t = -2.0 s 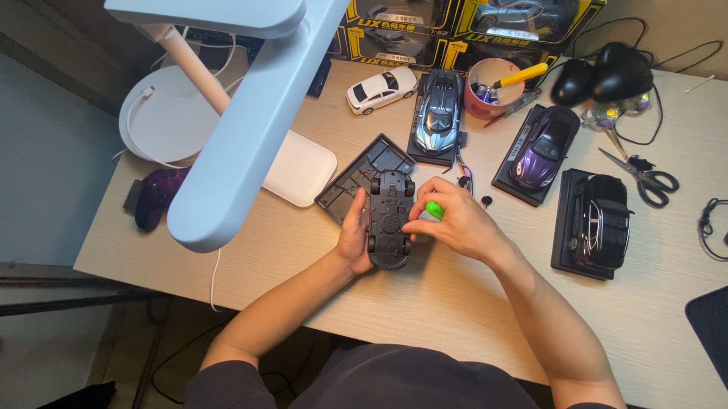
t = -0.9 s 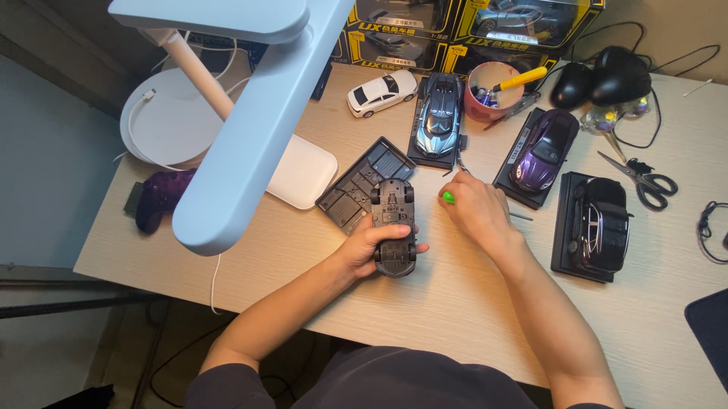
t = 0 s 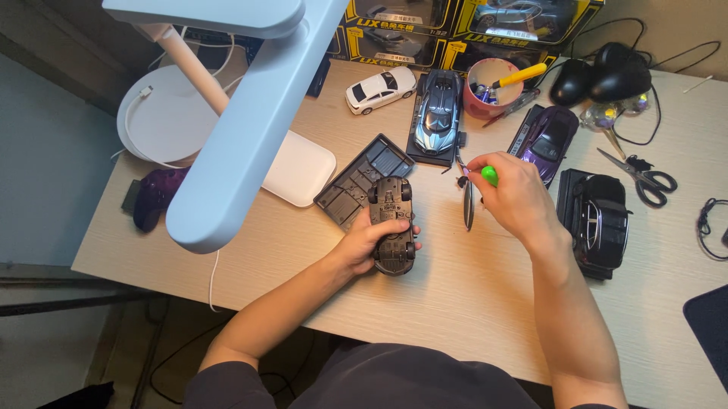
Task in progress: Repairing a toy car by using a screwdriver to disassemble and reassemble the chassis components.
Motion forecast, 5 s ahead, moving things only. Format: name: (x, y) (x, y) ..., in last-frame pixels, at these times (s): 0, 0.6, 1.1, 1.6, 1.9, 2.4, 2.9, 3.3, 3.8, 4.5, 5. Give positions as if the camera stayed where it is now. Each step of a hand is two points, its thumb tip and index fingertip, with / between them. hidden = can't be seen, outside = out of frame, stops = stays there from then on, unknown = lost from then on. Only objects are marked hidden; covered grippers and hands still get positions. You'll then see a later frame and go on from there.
black toy car: (391, 225) (392, 227) (393, 226) (398, 227) (399, 228) (405, 231) (405, 232) (404, 232) (405, 234) (410, 234) (412, 235)
green-handled screwdriver: (488, 175) (485, 179) (486, 180) (496, 187) (493, 190) (466, 208) (459, 212) (421, 236) (415, 234) (505, 202) (540, 216)
left hand: (411, 231)/(405, 214) (413, 239)/(405, 219) (418, 233)/(407, 216) (404, 218)/(407, 203) (402, 215)/(409, 202) (386, 202)/(414, 199) (386, 202)/(415, 202) (380, 197)/(411, 194) (379, 199)/(413, 195) (395, 219)/(419, 206) (401, 243)/(422, 211)
right hand: (473, 175)/(469, 168) (469, 176)/(466, 173) (467, 179)/(467, 178) (469, 182)/(462, 179) (471, 183)/(463, 174) (442, 207)/(440, 207) (439, 216)/(433, 215) (401, 240)/(404, 238) (396, 243)/(400, 238) (470, 188)/(465, 185) (502, 208)/(495, 191)

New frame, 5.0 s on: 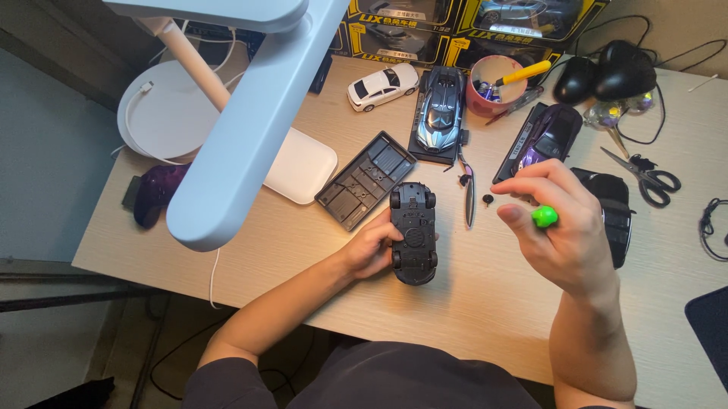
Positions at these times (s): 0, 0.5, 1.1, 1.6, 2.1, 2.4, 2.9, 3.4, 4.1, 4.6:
green-handled screwdriver: (543, 216) (476, 227) (467, 225) (468, 225) (456, 229) (460, 229) stops
left hand: (402, 241)/(423, 209) (402, 215)/(436, 216) (396, 204)/(429, 206) (393, 202)/(429, 206) (392, 203)/(426, 206) (393, 202)/(428, 205) (394, 203)/(428, 206) (395, 202)/(430, 205) (394, 201)/(428, 203) (421, 236)/(430, 210)
right hand: (505, 207)/(497, 190) (463, 230)/(481, 224) (444, 219)/(463, 224) (445, 221)/(461, 224) (441, 238)/(454, 223) (462, 236)/(457, 218) (458, 235)/(467, 224) (451, 229)/(475, 232) (457, 239)/(472, 236) (456, 232)/(478, 229)

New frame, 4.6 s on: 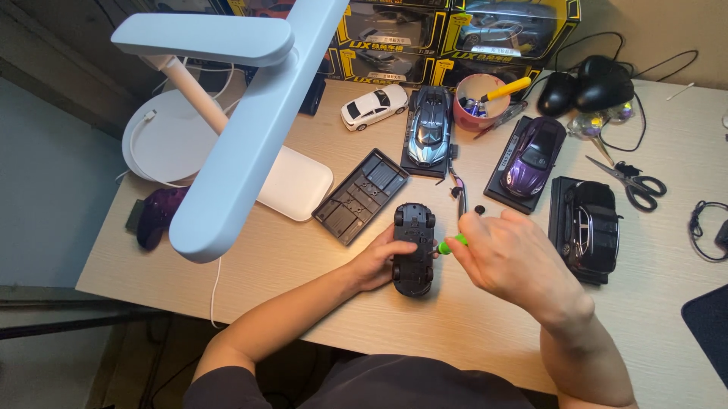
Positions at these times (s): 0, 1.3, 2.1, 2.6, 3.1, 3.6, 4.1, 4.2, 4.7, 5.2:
left hand: (417, 249)/(425, 222) (423, 267)/(425, 228) (424, 266)/(425, 227) (423, 269)/(423, 231) (422, 267)/(423, 229) stops
right hand: (447, 243)/(468, 238) (450, 254)/(465, 232) (445, 243)/(454, 228) (447, 250)/(472, 250) (454, 248)/(488, 242) (455, 256)/(472, 235) (460, 262)/(474, 251) (456, 260)/(485, 254) (455, 263)/(484, 257) (462, 269)/(467, 261)

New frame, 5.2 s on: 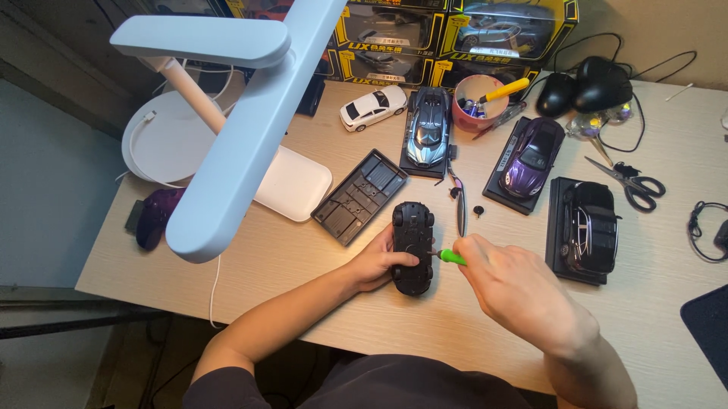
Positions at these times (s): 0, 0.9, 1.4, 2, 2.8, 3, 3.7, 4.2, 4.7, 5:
green-handled screwdriver: (454, 257) (432, 251) (433, 252) (432, 251) (422, 249) (423, 250) (420, 255) (420, 251) (419, 252) (416, 258)
left hand: (418, 264)/(422, 230) (392, 217)/(421, 218) stops
right hand: (461, 269)/(465, 261) (438, 259)/(435, 249) (439, 259)/(436, 249) (437, 257)/(434, 247) (421, 257)/(434, 245) (412, 262)/(433, 240) (407, 261)/(428, 245) (414, 255)/(433, 252) (410, 269)/(427, 243) (403, 275)/(416, 246)

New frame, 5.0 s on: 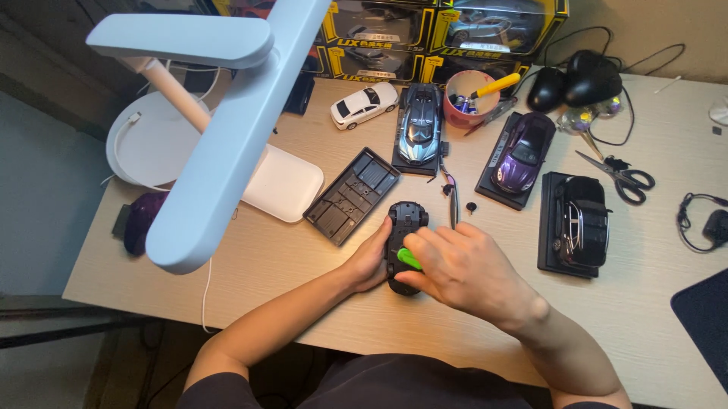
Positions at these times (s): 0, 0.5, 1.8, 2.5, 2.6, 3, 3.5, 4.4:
green-handled screwdriver: (409, 258) (409, 276) (400, 255) (399, 259) (405, 261) hidden hidden (409, 250)
right hand: (397, 275)/(409, 245) (395, 288)/(395, 258) (398, 261)/(405, 255) (390, 268)/(409, 263) (387, 268)/(419, 262) (389, 271)/(401, 263) (393, 273)/(404, 264) (398, 254)/(420, 251)

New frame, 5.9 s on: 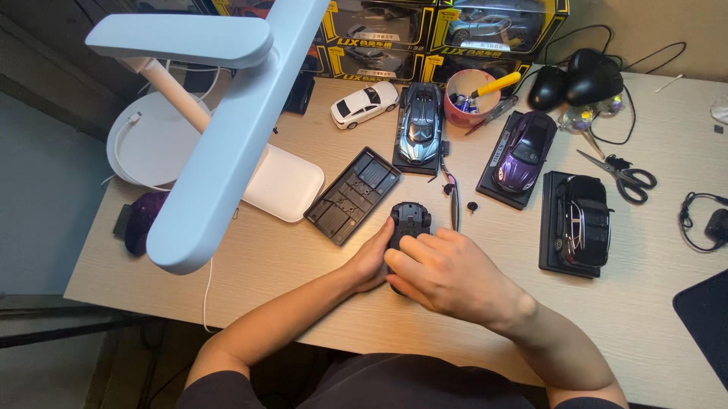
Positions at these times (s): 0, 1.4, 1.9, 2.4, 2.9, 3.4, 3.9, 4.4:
green-handled screwdriver: hidden (404, 264) (411, 256) (494, 243) (546, 244) (532, 251) (528, 253) (517, 253)
left hand: (391, 219)/(411, 214) (391, 219)/(409, 212) (390, 218)/(413, 215) (386, 212)/(428, 227) (388, 212)/(423, 221) (379, 207)/(421, 234) (366, 203)/(418, 239) (389, 227)/(421, 234)
right hand: (388, 271)/(390, 258) (396, 273)/(408, 263) (391, 267)/(428, 256) (485, 258)/(509, 240) (541, 253)/(560, 241) (521, 260)/(543, 247) (516, 263)/(539, 250) (506, 264)/(529, 248)

